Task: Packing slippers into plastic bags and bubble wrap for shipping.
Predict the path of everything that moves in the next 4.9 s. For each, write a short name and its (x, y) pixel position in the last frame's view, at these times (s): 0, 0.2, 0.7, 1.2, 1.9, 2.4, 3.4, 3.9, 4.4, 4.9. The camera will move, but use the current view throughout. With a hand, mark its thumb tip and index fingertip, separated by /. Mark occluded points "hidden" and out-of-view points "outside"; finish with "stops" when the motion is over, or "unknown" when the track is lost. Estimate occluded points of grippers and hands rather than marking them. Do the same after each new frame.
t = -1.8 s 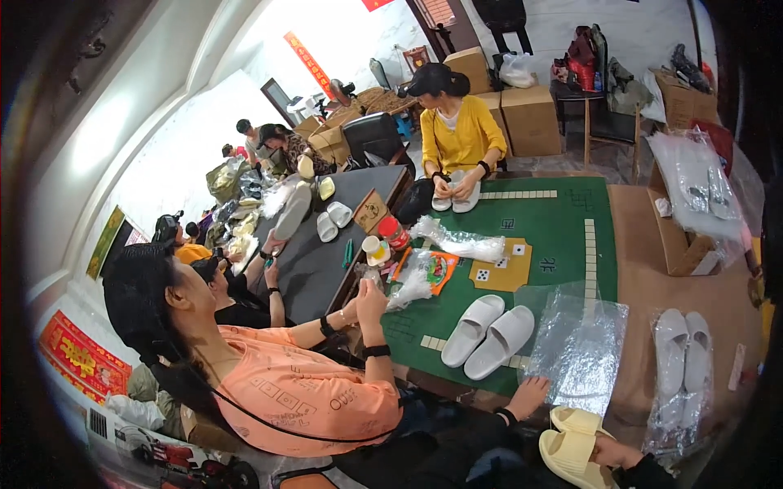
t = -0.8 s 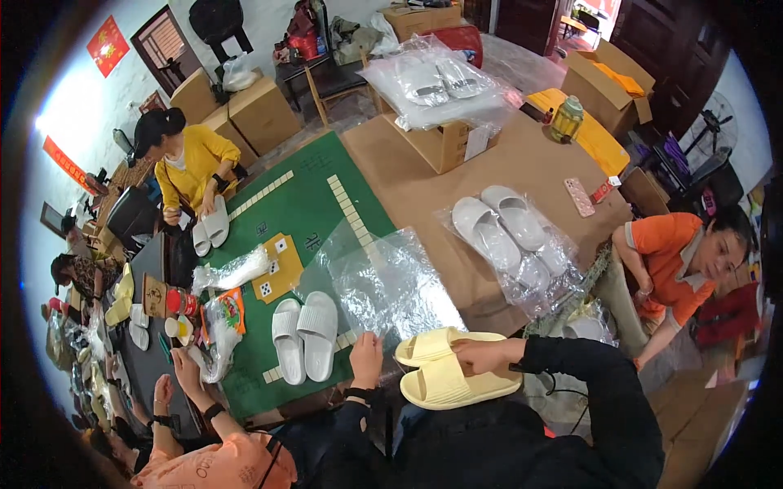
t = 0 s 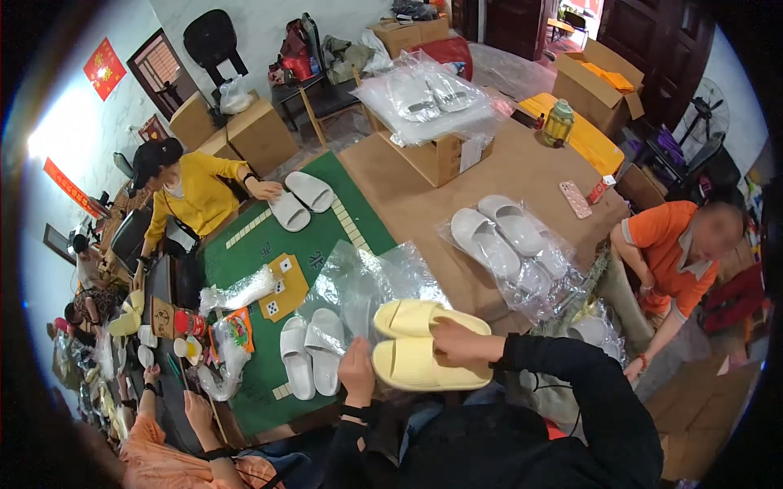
pair of yellow slippers: (426, 346) (430, 333) (399, 311) (442, 275) (492, 239) (454, 235) (507, 245) (535, 284) (581, 339) (601, 361)
clear plastic bag: (361, 293) (373, 295) (418, 313) (429, 285) (479, 244) (448, 245) (499, 251) (522, 306) (576, 363) (600, 385)
bagged pair of white slippers: (507, 247) (507, 247) (507, 247) (507, 247) (507, 247) (510, 266) (521, 274) (541, 340) (589, 390) (629, 383)
left hand: (365, 349)/(364, 341) (387, 348)/(387, 339) (433, 356)/(434, 351) (420, 245)/(423, 243) (471, 280)/(468, 279) (452, 296)/(456, 288) (481, 297)/(490, 286) (477, 294)/(491, 297) (511, 347)/(516, 331) (520, 365)/(520, 361)
right hand: (441, 357)/(445, 356) (436, 345)/(437, 340) (405, 325)/(405, 309) (453, 297)/(452, 286) (542, 232)/(563, 232) (521, 283)/(516, 285) (502, 292)/(507, 280) (547, 358)/(545, 344) (582, 414)/(585, 402) (604, 417)/(608, 406)

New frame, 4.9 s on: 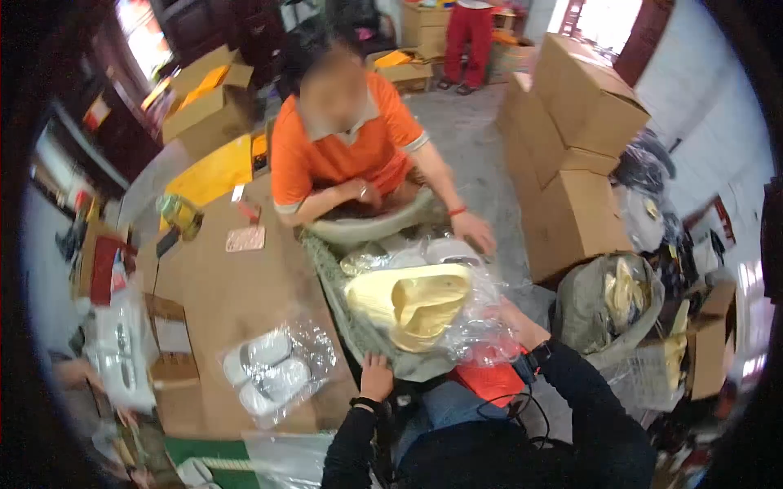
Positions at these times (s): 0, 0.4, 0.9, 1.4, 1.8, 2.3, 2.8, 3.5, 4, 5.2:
pair of yellow slippers: (410, 303) (373, 337) (393, 341) hidden hidden hidden hidden hidden hidden hidden
clear plastic bag: (438, 312) (397, 336) (409, 337) hidden hidden hidden hidden hidden hidden hidden
bagged pair of white slippers: (453, 275) (385, 287) (399, 301) (394, 297) hidden hidden hidden hidden hidden hidden
bagged pair of white slippers: (275, 370) (275, 370) (275, 370) (267, 379) (260, 359) (407, 289) (391, 294) (371, 300) (375, 308) (375, 308)
clear plastic bag: hidden hidden hidden (299, 475) (299, 475) (299, 475) (299, 475) (299, 475) (299, 475) (325, 471)
left hand: (389, 375)/(386, 372) (396, 396)/(398, 387) (409, 385)/(414, 376) (411, 385)/(408, 380) (411, 376)/(411, 376) (404, 371)/(403, 365) (412, 359)/(412, 357) (415, 366)/(412, 354) (340, 443)/(308, 449) (368, 455)/(360, 456)
right hand: (481, 315)/(473, 299) (428, 329)/(421, 291) (433, 332)/(429, 319) (319, 389)/(301, 364) (290, 328)/(280, 325) (461, 236)/(450, 227) (402, 290)/(403, 287) (396, 302)/(387, 274) (370, 409)/(351, 399) (289, 455)/(281, 445)

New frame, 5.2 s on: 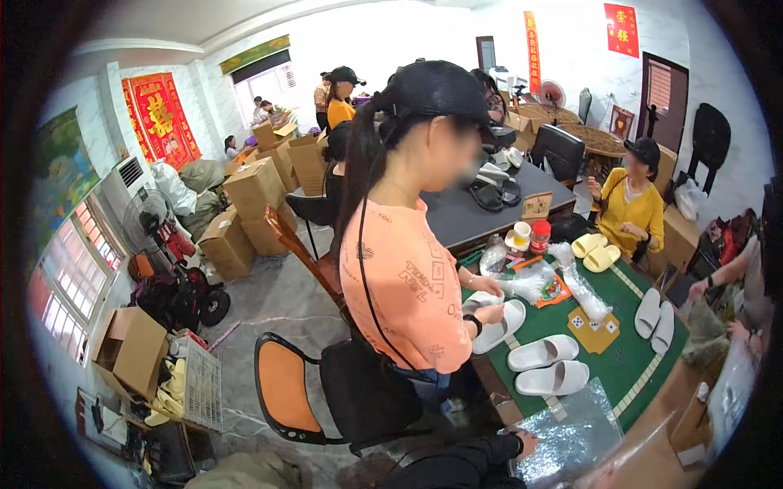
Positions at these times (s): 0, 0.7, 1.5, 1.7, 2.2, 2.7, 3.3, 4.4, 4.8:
pair of white slippers: (492, 320) (492, 320) (492, 320) (492, 320) (492, 320) (562, 370) (570, 455) outside outside
clear plastic bag: (565, 438) (577, 438) (571, 439) (573, 441) (583, 442) (583, 442) (583, 442) (591, 444) (599, 435)
left hand: (523, 459)/(528, 452) (563, 424)/(565, 425) (549, 429)/(546, 432) (543, 425)/(539, 427) (540, 409)/(545, 398) (567, 370)/(563, 365) (548, 462)/(555, 455) (539, 449)/(558, 448) (541, 460)/(564, 464)
right hand: (601, 455)/(605, 453) (542, 468)/(537, 467) (556, 468)/(565, 466) (575, 473)/(589, 471) (535, 445)/(557, 436) (536, 449)/(550, 440) outside outside outside

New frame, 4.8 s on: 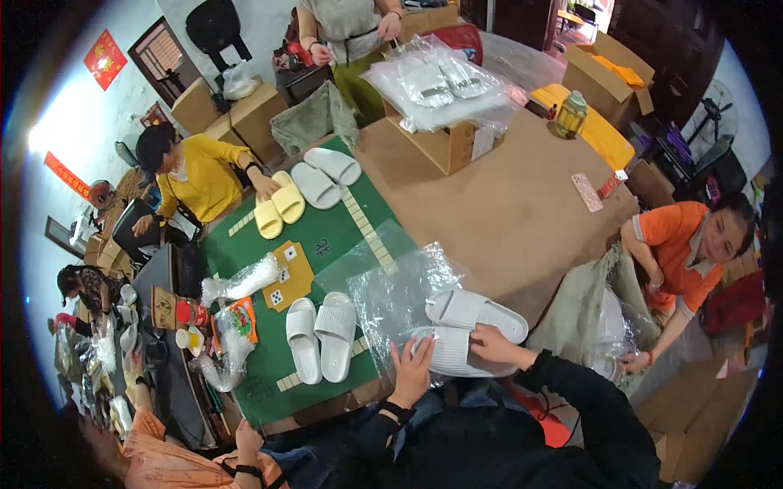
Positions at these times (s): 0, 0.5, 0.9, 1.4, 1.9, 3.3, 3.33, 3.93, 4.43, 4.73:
pair of white slippers: (471, 334) (445, 327) (436, 349) (407, 366) (421, 346) (495, 223) (500, 226) (493, 222) stops
clear plastic bag: (404, 306) (407, 311) (406, 316) (412, 311) (426, 304) (496, 234) stops
left hand: (425, 365)/(433, 342) (432, 360)/(444, 334) (405, 351)/(394, 332) (375, 348)/(380, 340) (378, 342)/(374, 329) (486, 362)/(491, 347) (481, 362)/(486, 349) (327, 341)/(306, 336) (322, 333)/(312, 336) (314, 336)/(310, 342)
right hand: (470, 348)/(474, 343) (462, 334)/(459, 330) (459, 339)/(456, 337) (429, 361)/(428, 358) (429, 348)/(433, 346) (516, 263)/(520, 248) (523, 266)/(527, 254) (442, 366)/(433, 350) (433, 385)/(424, 367) (431, 386)/(420, 369)

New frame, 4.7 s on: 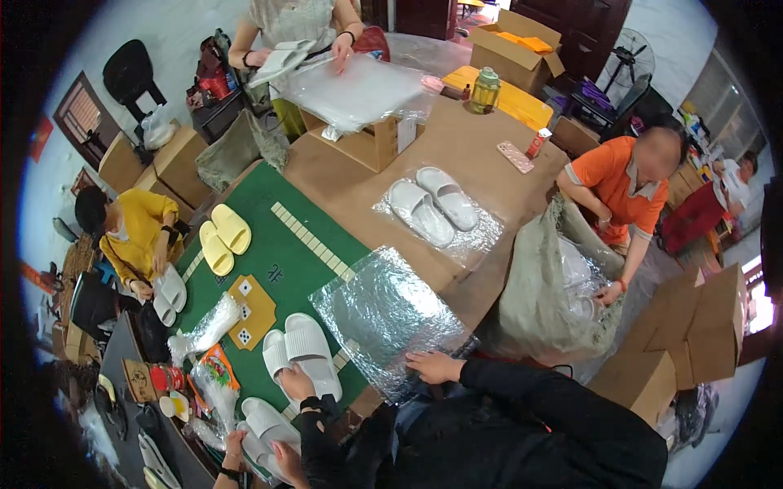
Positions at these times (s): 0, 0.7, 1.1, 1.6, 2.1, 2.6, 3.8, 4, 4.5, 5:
pair of white slippers: (301, 359) (404, 337) (414, 313) (413, 314) (415, 306) (431, 301) (474, 331) (465, 315) (441, 293) (412, 320)
clear plastic bag: (389, 323) (378, 314) (381, 313) (381, 313) (381, 313) (376, 313) (366, 288) (365, 280) (401, 277) (416, 313)
left hand: (295, 363)/(292, 371) (394, 338)/(390, 350) (420, 346)/(408, 335) (426, 392)/(424, 373) (433, 389)/(432, 365) (413, 380)/(403, 362) (387, 331)/(381, 315) (389, 325)/(383, 316) (424, 338)/(430, 322) (423, 351)/(428, 345)
right hand: (425, 377)/(408, 364) (440, 320)/(434, 326) (448, 309)/(443, 293) (414, 340)/(408, 330) (414, 316)/(415, 312) (436, 316)/(429, 304) (475, 334)/(461, 330) (461, 323)/(453, 318) (433, 318)/(429, 301) (402, 322)/(395, 310)

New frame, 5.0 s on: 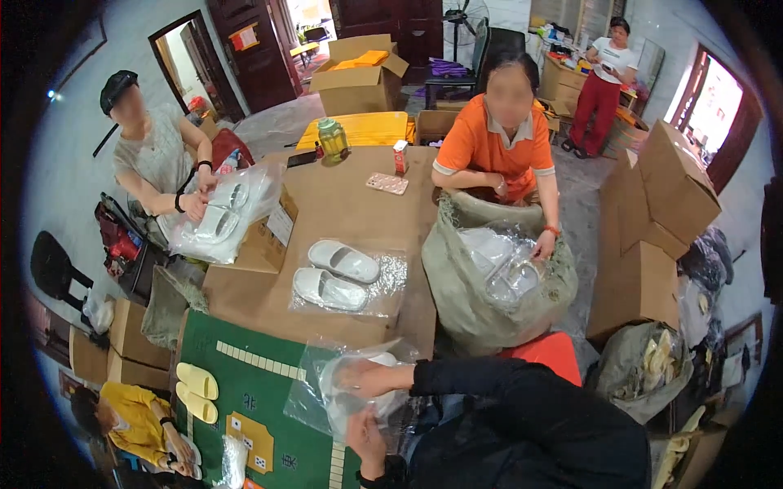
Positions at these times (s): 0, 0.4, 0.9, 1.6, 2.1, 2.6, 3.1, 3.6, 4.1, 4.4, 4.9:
pair of white slippers: (362, 391) (359, 386) (397, 353) (329, 267) (318, 279) stops
clear plastic bag: (355, 389) (362, 387) (397, 360) (344, 275) (334, 281) stops
pair of white slippers: outside outside outside outside (342, 446) (348, 438) (357, 384) (373, 358) (360, 358) (353, 351) (357, 332)
left hand: (379, 416)/(380, 409) (350, 409)/(354, 404) (443, 386)/(448, 375) (403, 387)/(396, 380) (375, 436)/(367, 437) (342, 438)/(342, 448) (353, 386)/(357, 390) (416, 421)/(402, 408) (421, 414)/(396, 405) (403, 414)/(381, 412) outside/(275, 488)
right hand: (356, 396)/(345, 390) (401, 371)/(413, 340) (420, 362)/(417, 373) (363, 287)/(358, 286) (391, 348)/(392, 352) (413, 412)/(403, 410) (426, 394)/(427, 388) (388, 375)/(375, 362) (367, 369)/(354, 352) (376, 357)/(366, 346) (378, 331)/(372, 319)

